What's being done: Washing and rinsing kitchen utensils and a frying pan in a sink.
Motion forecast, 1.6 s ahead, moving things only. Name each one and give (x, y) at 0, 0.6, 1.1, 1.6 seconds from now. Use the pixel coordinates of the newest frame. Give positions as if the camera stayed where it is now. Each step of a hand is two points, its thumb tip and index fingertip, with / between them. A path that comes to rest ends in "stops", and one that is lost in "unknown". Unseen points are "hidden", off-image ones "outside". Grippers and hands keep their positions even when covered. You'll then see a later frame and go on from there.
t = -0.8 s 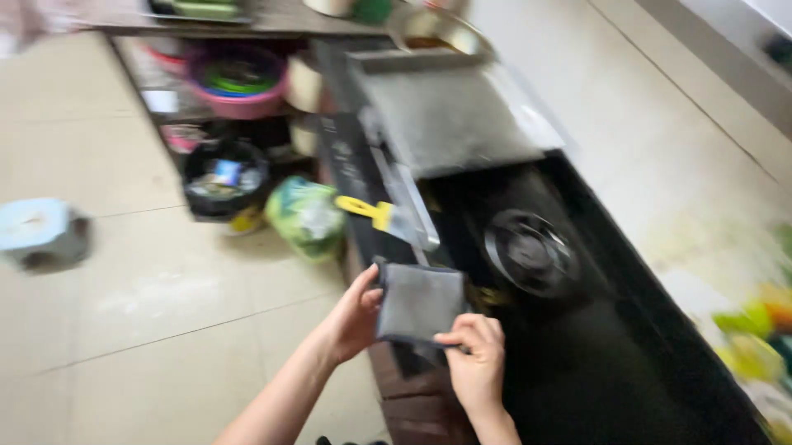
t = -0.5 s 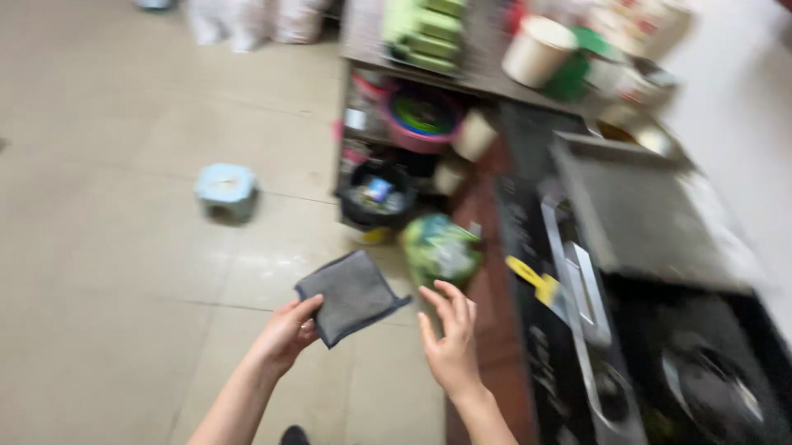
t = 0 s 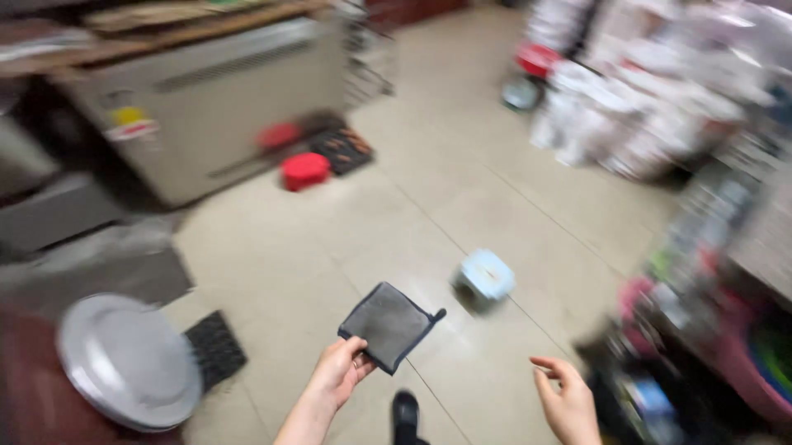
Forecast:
gray square cloth with dark blue trim: (387, 326) (223, 163) outside hidden
left hand: (360, 344)/(366, 340) (209, 182)/(211, 180) outside outside
right hand: (537, 373)/(532, 364) (284, 125)/(278, 125) outside outside

